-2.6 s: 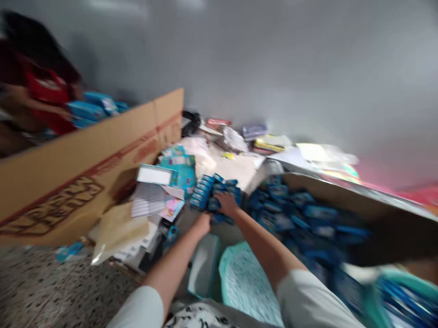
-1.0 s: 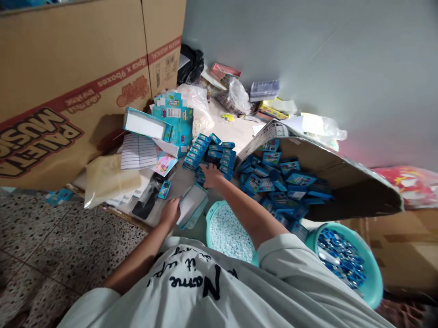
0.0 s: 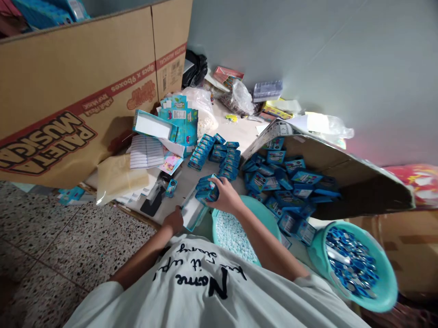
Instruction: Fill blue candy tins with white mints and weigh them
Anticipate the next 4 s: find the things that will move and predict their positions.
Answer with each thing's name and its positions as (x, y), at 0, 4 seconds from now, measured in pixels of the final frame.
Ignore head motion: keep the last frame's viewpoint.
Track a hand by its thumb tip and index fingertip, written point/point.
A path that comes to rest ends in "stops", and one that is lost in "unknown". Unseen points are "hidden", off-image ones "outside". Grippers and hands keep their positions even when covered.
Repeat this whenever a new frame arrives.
bunch of blue candy tins: (218, 149) (230, 139)
left hand: (186, 217)/(182, 213) (177, 222)/(177, 221)
right hand: (208, 202)/(208, 178) (222, 151)/(225, 130)

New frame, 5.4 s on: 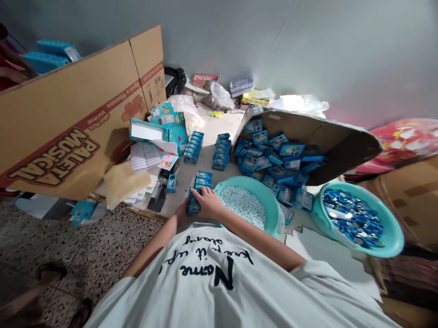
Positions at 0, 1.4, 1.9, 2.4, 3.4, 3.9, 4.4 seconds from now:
teal cardboard display tray: hidden (202, 194) (202, 194) (200, 192) (197, 182) (199, 130) (199, 131)
bunch of blue candy tins: (204, 179) (204, 179) (204, 179) (204, 179) (203, 171) (202, 124) (201, 124)
bunch of blue candy tins: (196, 202) (200, 202) (201, 202) (197, 200) (192, 191) (198, 134) (198, 135)
right hand: (199, 215)/(191, 188) (207, 215)/(199, 197) (193, 216)/(188, 194) (192, 218)/(190, 193) (196, 184)/(203, 178) (195, 133)/(201, 131) (198, 139)/(206, 136)

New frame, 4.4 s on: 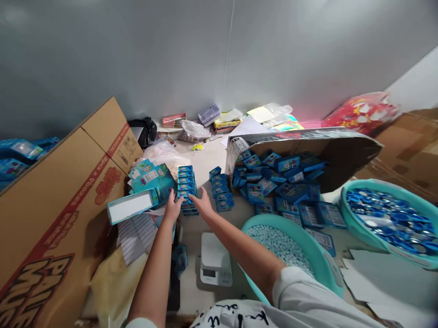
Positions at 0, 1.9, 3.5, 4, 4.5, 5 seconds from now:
teal cardboard display tray: (132, 206) (177, 260) (211, 257) stops
bunch of blue candy tins: (223, 197) (223, 197) (221, 197) (218, 194) (218, 194) (216, 215)
left hand: (179, 193)/(176, 189) (170, 274)/(170, 250) (227, 209)/(215, 186) (228, 209)/(216, 187) (230, 203)/(222, 189) (223, 232)/(213, 206)
right hand: (189, 195)/(196, 186) (229, 272)/(227, 246) (222, 199)/(217, 191) (227, 190)/(227, 190) (228, 186)/(224, 187) (232, 204)/(227, 202)

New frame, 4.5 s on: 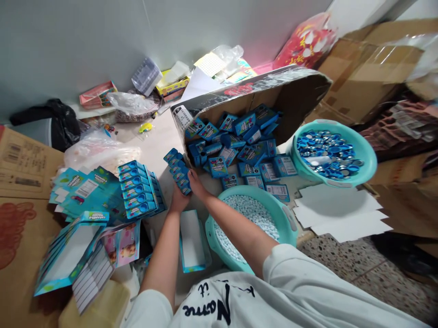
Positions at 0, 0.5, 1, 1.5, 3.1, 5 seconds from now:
bunch of blue candy tins: (182, 177) (181, 209) (181, 236) (179, 246) (182, 252) (179, 255)
bunch of blue candy tins: (172, 159) (172, 159) (172, 159) (172, 159) (172, 159) (200, 263)
left hand: (193, 186)/(182, 173) (189, 225)/(172, 200) (191, 247)/(180, 226) (187, 251)/(176, 235) (195, 259)/(188, 254) (197, 274)/(197, 267)
right hand: (187, 168)/(185, 168) (189, 195)/(187, 189) (180, 224)/(186, 214) (183, 241)/(185, 227) (194, 256)/(169, 239) (211, 297)/(186, 267)

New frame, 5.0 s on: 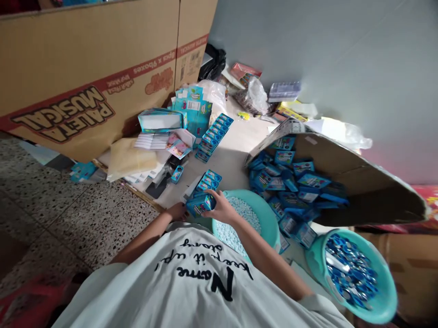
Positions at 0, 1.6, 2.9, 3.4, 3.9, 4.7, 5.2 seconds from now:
teal cardboard display tray: (202, 194) (204, 191) (206, 192) (207, 193) (209, 192) (229, 114) (230, 113)
bunch of blue candy tins: (209, 181) (209, 181) (212, 179) (212, 181) (213, 179) (241, 103) (237, 104)
bunch of blue candy tins: (200, 203) (201, 200) (202, 200) (204, 203) (205, 202) (219, 123) (224, 123)
right hand: (202, 214)/(203, 191) (202, 214)/(193, 205) (211, 184)/(218, 179) (211, 172)/(210, 173) (211, 172)/(214, 171) unknown

